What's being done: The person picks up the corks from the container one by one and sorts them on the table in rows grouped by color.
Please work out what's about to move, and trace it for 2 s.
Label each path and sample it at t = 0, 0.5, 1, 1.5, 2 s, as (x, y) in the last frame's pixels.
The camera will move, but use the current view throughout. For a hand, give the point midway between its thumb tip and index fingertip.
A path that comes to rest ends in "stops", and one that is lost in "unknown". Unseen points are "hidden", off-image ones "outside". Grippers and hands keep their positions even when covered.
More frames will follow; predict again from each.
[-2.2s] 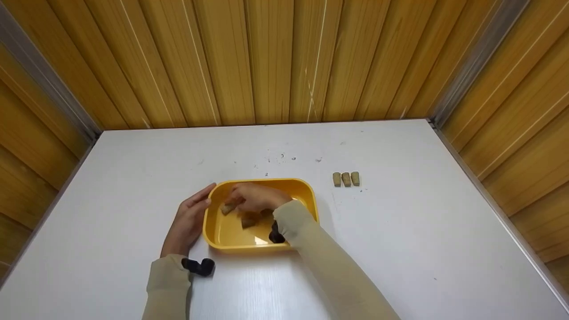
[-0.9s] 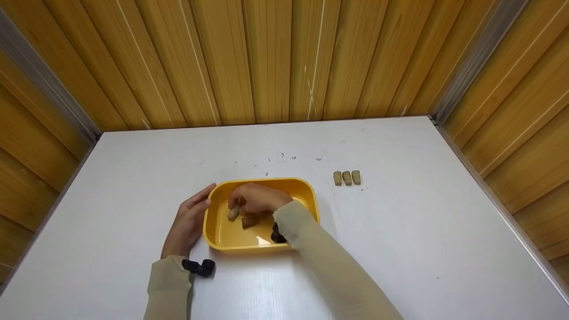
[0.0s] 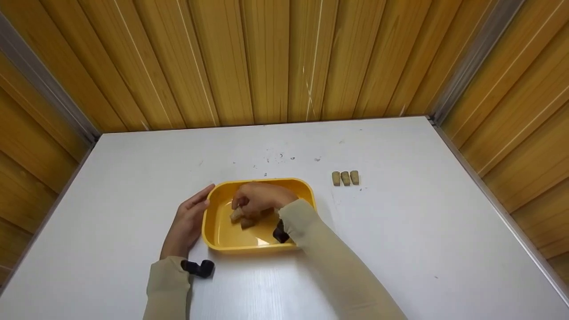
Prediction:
light tan cork: (236, 214) (243, 208) (257, 199) (271, 188) (289, 175)
right hand: (239, 220) (246, 211) (260, 202) (277, 187) (293, 175)

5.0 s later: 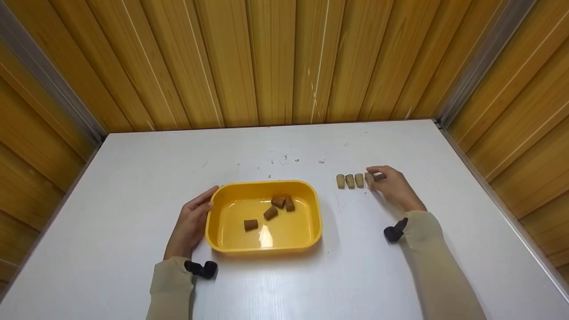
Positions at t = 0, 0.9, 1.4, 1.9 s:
right hand: (374, 180) (375, 180) (376, 175) (364, 170)

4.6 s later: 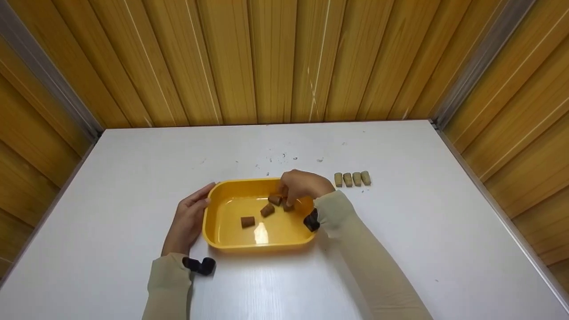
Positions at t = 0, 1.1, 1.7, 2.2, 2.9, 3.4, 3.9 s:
dark brown cork: (288, 205) (283, 204) (274, 206) (271, 206) (271, 205) (275, 198) (281, 187)
right hand: (289, 205) (290, 208) (279, 209) (275, 212) (276, 207) (279, 203) (285, 193)

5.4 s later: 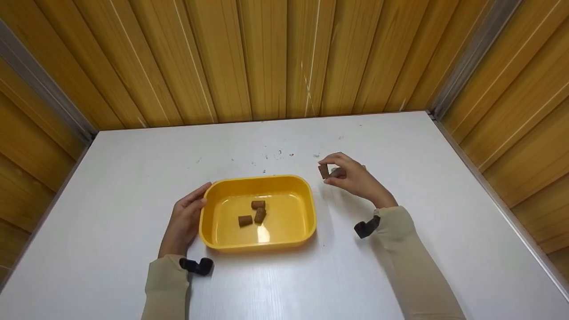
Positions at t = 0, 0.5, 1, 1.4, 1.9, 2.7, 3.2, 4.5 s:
dark brown cork: (324, 171) (334, 180) (337, 189) stops
right hand: (326, 177) (337, 184) (341, 192) stops

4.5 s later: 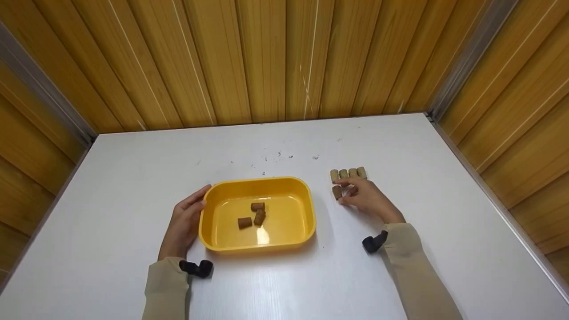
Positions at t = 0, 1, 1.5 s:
right hand: (343, 195) (314, 177) (289, 183)

